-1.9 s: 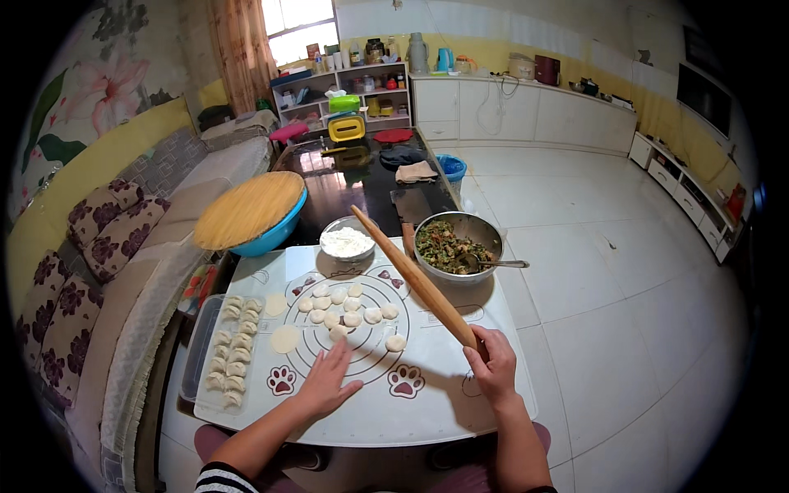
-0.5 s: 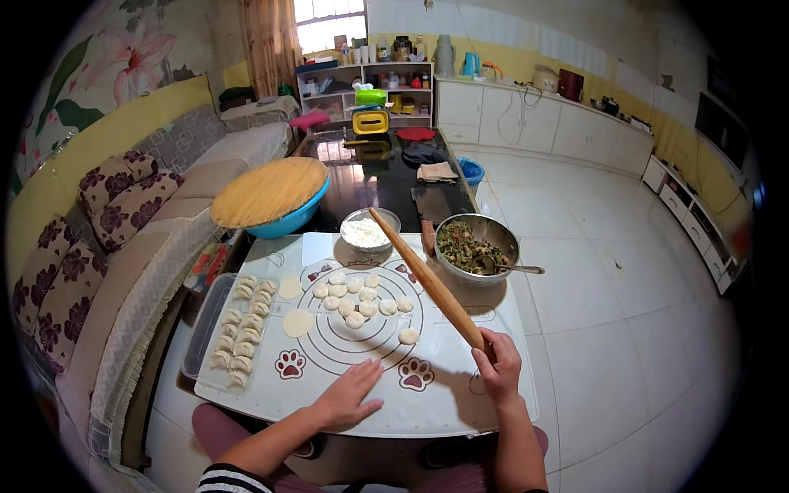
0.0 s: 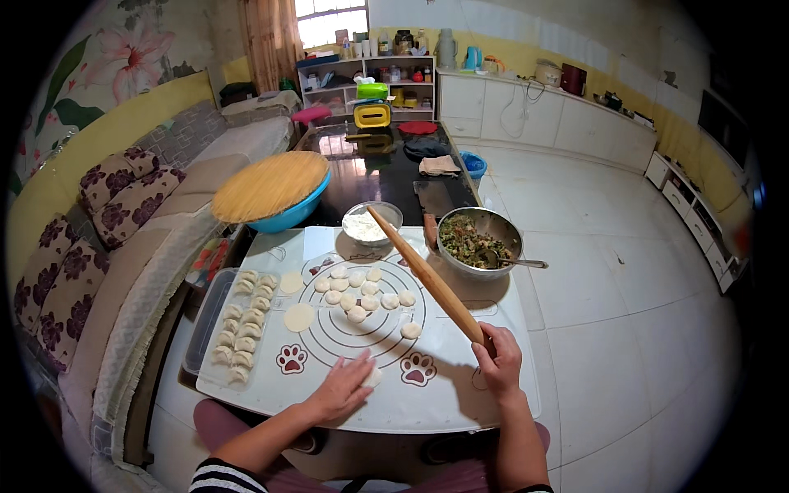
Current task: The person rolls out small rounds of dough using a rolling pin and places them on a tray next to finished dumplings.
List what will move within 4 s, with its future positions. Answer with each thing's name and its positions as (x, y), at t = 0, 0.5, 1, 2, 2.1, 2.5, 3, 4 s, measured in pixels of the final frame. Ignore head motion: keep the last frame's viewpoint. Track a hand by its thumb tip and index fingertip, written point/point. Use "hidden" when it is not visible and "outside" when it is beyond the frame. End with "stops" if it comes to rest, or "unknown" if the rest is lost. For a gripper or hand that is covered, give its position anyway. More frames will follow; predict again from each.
wooden rolling pin: (429, 277) (415, 285) (386, 325) (389, 379) (391, 394) (389, 394) (384, 375) (383, 375)
small round of dough: (371, 377) hidden hidden (342, 383) stops
left hand: (373, 395)/(373, 364) (390, 420)/(392, 375) (406, 424)/(410, 376) (348, 405)/(309, 361) (347, 427)/(309, 380) (344, 422)/(305, 378) (344, 401)/(307, 362) (335, 401)/(303, 360)
right hand: (475, 346)/(481, 326) (465, 349)/(472, 329) (447, 369)/(446, 349) (434, 391)/(443, 355) (446, 404)/(455, 369) (444, 407)/(453, 370) (437, 382)/(447, 349) (430, 384)/(442, 344)

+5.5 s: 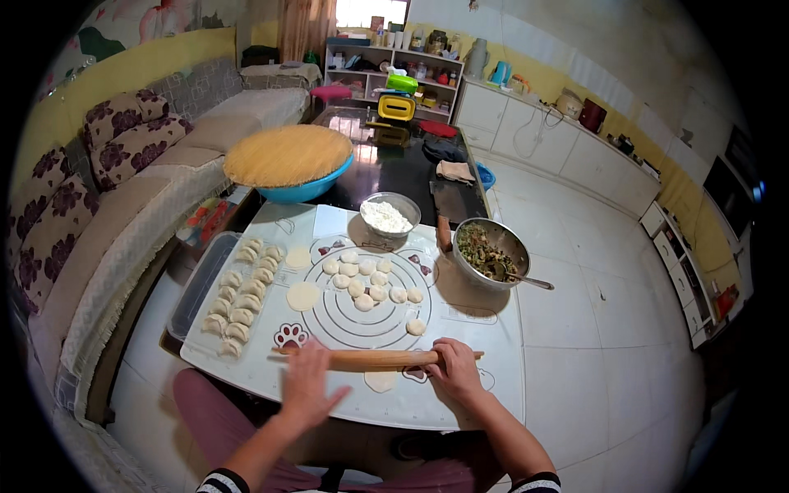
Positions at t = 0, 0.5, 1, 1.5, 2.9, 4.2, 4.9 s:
wooden rolling pin: (377, 360) (382, 381) (379, 361) (375, 376) (370, 357) (419, 351) (385, 395)
left hand: (347, 388)/(321, 346) (329, 402)/(310, 361) (330, 374)/(304, 329) (327, 400)/(294, 353) (318, 365)/(286, 324) (379, 398)/(396, 385) (328, 421)/(301, 370)
right hand: (428, 368)/(435, 350) (435, 387)/(443, 370) (421, 377)/(436, 343) (436, 390)/(449, 359) (422, 368)/(438, 333) (463, 383)/(470, 367) (434, 401)/(440, 385)

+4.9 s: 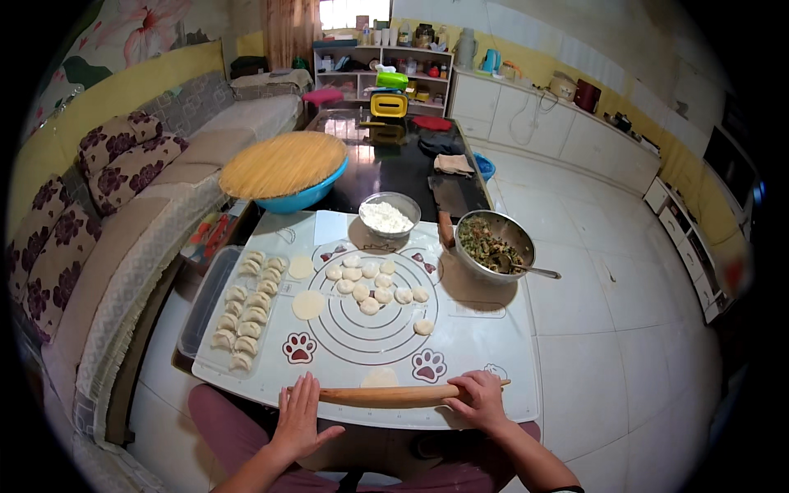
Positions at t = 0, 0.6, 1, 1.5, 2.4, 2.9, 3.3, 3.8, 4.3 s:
wooden rolling pin: (397, 396) (389, 368) (387, 368) (387, 387) (384, 379) (403, 345) (429, 307) (406, 328) (390, 354)
small round of dough: (380, 381) (380, 381) (380, 381) (380, 381) (380, 381) (374, 373) (325, 336) stops
small round of dough: (423, 327) (423, 327) (423, 327) (423, 327) (423, 327) (423, 327) (423, 327) (390, 357) (354, 387)
left hand: (342, 425)/(312, 376) (334, 386)/(308, 341) (333, 386)/(304, 341) (327, 412)/(300, 366) unknown
right hand: (447, 398)/(452, 382) (434, 374)/(442, 360) (435, 374)/(442, 360) (441, 396)/(448, 377) (433, 389)/(440, 370) (455, 371)/(461, 357) (478, 354)/(487, 342) (469, 367)/(477, 354) (449, 376)/(454, 362)

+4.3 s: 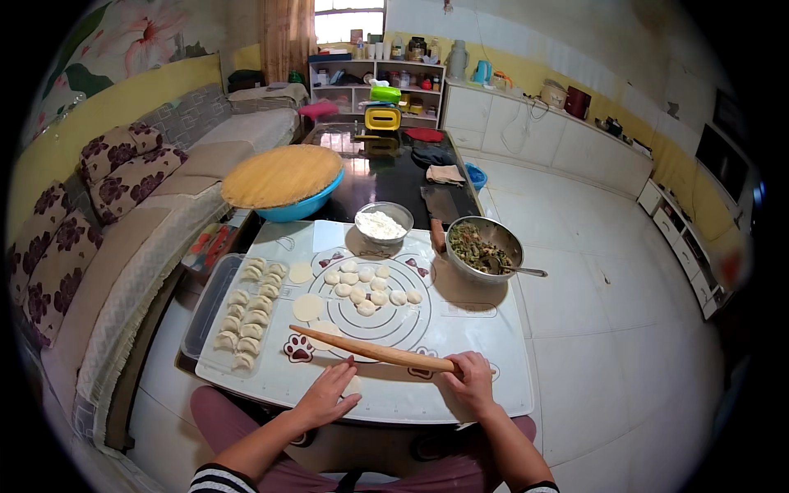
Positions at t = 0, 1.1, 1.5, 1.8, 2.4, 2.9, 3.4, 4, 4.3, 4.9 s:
wooden rolling pin: (387, 355) (423, 316) (408, 326) (397, 339) (389, 373) (387, 389) (384, 375) (383, 366) (383, 373) (388, 372)
small round of dough: (353, 386) (395, 362) (392, 366) (389, 370) (382, 378) stops
left hand: (358, 399)/(352, 366) (394, 377)/(389, 361) (406, 419)/(404, 374) (399, 417)/(401, 371) (340, 399)/(313, 356) (337, 422)/(314, 373) (330, 402)/(314, 357) (329, 385)/(307, 342) (332, 391)/(304, 348) (358, 410)/(343, 368)
right hand: (444, 376)/(448, 362) (472, 361)/(480, 351) (464, 368)/(472, 356) (453, 367)/(459, 354) (436, 381)/(441, 369) (436, 391)/(443, 378) (432, 379)/(438, 366) (424, 370)/(430, 357) (424, 379)/(431, 364) (435, 381)/(441, 366)

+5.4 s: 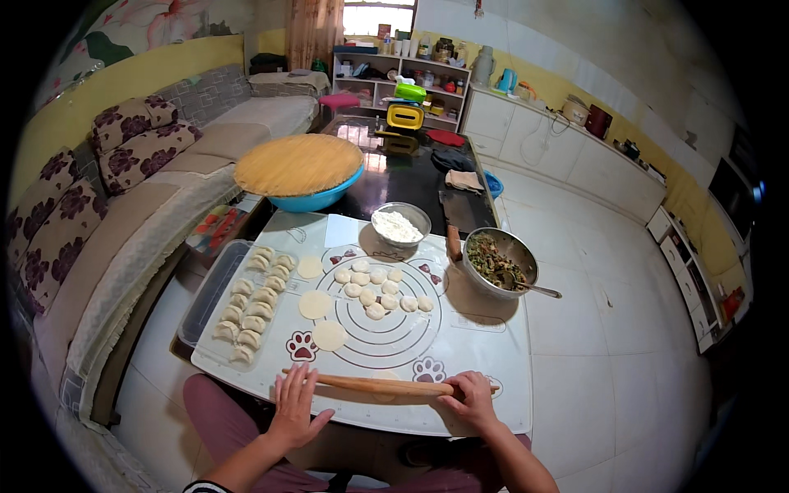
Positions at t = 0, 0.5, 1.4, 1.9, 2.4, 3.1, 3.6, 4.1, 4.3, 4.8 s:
wooden rolling pin: (388, 387) (408, 354) (384, 380) (382, 389) (385, 398) (384, 388) (385, 392) (378, 365) (381, 388) (383, 386)
small round of dough: (386, 377) (402, 386) (368, 381) stops
left hand: (335, 413)/(320, 375) (397, 401)/(404, 381) (335, 395)/(308, 350) (339, 409)/(313, 364) (336, 428)/(300, 380) (343, 421)/(307, 374) (343, 437)/(304, 390) (332, 384)/(297, 344) (333, 421)/(299, 374) (329, 418)/(295, 372)
right hand: (441, 399)/(447, 384) (460, 379)/(467, 365) (424, 384)/(431, 370) (436, 396)/(443, 381) (436, 403)/(444, 387) (442, 389)/(448, 374) (441, 390)/(446, 375) (422, 370)/(429, 355) (435, 390)/(440, 374) (427, 392)/(432, 376)

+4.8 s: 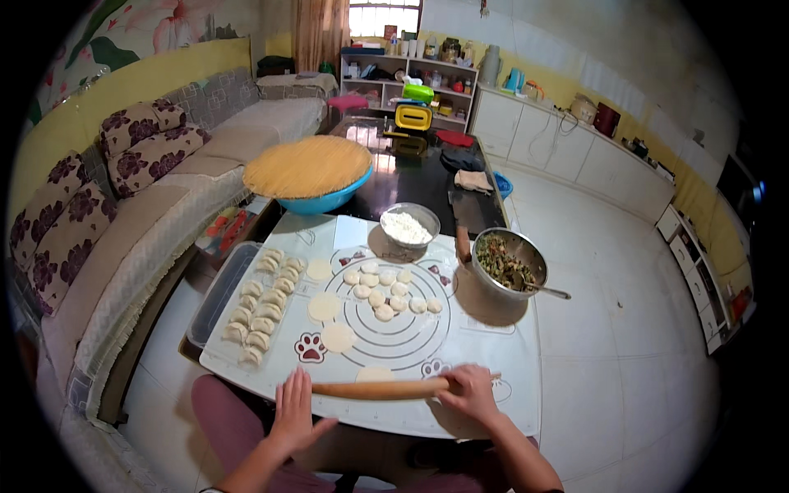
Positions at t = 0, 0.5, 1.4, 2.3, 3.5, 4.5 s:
wooden rolling pin: (391, 389) (388, 371) (439, 314) (435, 311) (419, 326) (420, 326)
small round of dough: (375, 376) (375, 376) (324, 327) (309, 307) stops
small round of dough: (385, 312) (385, 312) (385, 312) (383, 362) hidden (376, 376)
left hand: (337, 421)/(303, 375) (336, 386)/(305, 343) (342, 355)/(314, 316) (382, 373)/(380, 350) (398, 406)/(400, 358) (380, 386)/(375, 370)
right hand: (435, 396)/(441, 379) (427, 382)/(432, 365) (478, 354)/(490, 342) (479, 351)/(492, 339) (463, 358)/(475, 344) (463, 359)/(474, 345)

